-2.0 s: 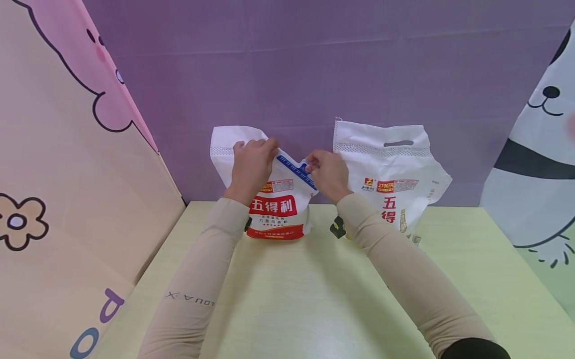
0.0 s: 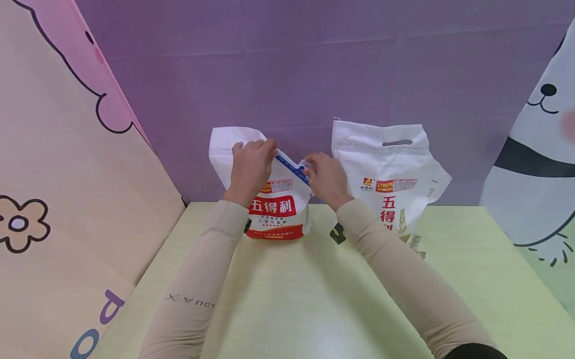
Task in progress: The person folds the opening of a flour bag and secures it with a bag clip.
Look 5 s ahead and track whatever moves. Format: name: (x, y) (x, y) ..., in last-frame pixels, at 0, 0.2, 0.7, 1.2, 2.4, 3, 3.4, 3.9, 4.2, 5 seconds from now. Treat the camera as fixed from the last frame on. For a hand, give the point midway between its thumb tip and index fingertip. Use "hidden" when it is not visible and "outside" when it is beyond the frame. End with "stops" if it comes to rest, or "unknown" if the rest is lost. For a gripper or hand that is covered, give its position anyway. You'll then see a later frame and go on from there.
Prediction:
left hand: (271, 151) (270, 151) (271, 150) (272, 151) (303, 159) (326, 163) (343, 163) (366, 160) (375, 154) (394, 133)
right hand: (296, 167) (296, 167) (305, 170) (315, 182) (376, 193) (400, 188) (421, 184) (430, 186) (434, 187) (430, 186)

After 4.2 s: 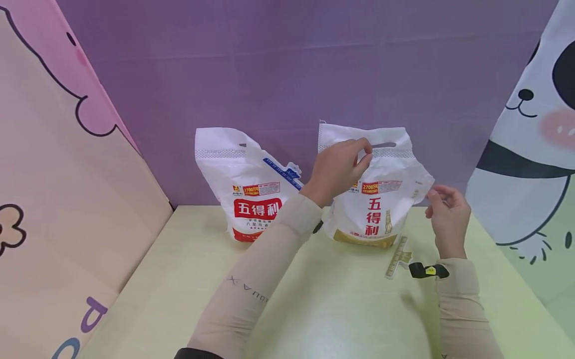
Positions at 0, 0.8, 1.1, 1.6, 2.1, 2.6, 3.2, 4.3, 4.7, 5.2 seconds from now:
left hand: (360, 156) (378, 136) (382, 136) (384, 135) (383, 140) (382, 137) (381, 138) (380, 149) (383, 153) (378, 153)
right hand: (419, 189) (415, 188) (414, 188) (412, 184) stops

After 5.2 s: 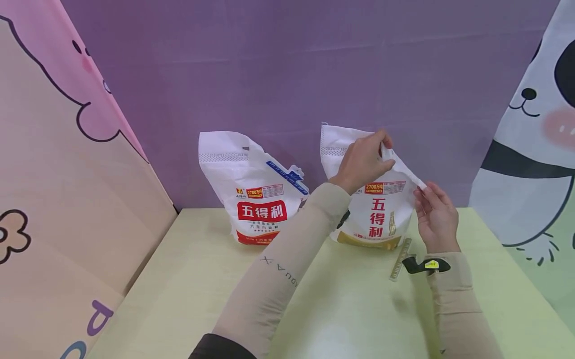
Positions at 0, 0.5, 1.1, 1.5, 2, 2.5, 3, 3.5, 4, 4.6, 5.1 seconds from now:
right hand: (414, 184) (412, 187) (407, 188) (407, 189) (406, 190) (407, 192) (409, 192) (407, 188) (391, 171) (391, 175) (393, 180)

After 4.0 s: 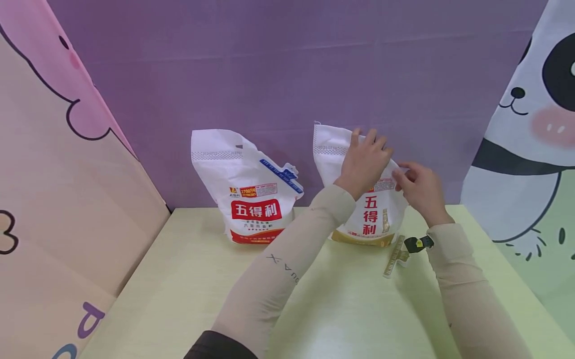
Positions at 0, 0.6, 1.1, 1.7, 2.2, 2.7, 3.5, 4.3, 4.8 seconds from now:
right hand: (384, 169) (384, 173) (386, 178) (392, 185) (396, 190) (399, 193) (401, 197) stops

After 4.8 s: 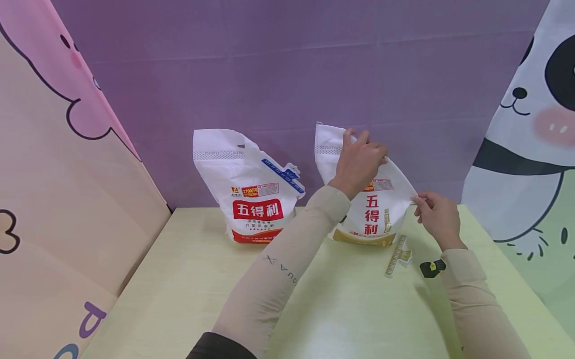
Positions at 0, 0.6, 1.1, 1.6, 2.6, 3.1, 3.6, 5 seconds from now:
gold bag clip: (397, 255) (397, 255) (397, 255) (397, 255) (397, 255) (402, 257) (409, 247) (423, 222)
right hand: (403, 198) (406, 201) (403, 217) (397, 243) (398, 255) (402, 252) (407, 244) (423, 218)

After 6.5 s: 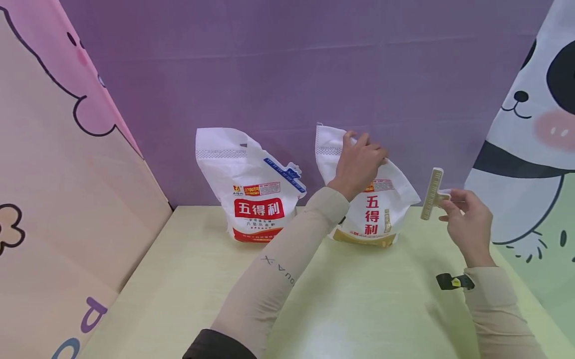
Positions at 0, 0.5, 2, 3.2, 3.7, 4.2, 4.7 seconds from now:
gold bag clip: (433, 194) (423, 188) (412, 179) (408, 180) (405, 181) stops
right hand: (433, 196) (428, 189) (416, 175) (415, 176) (412, 178) (408, 179) (405, 178)

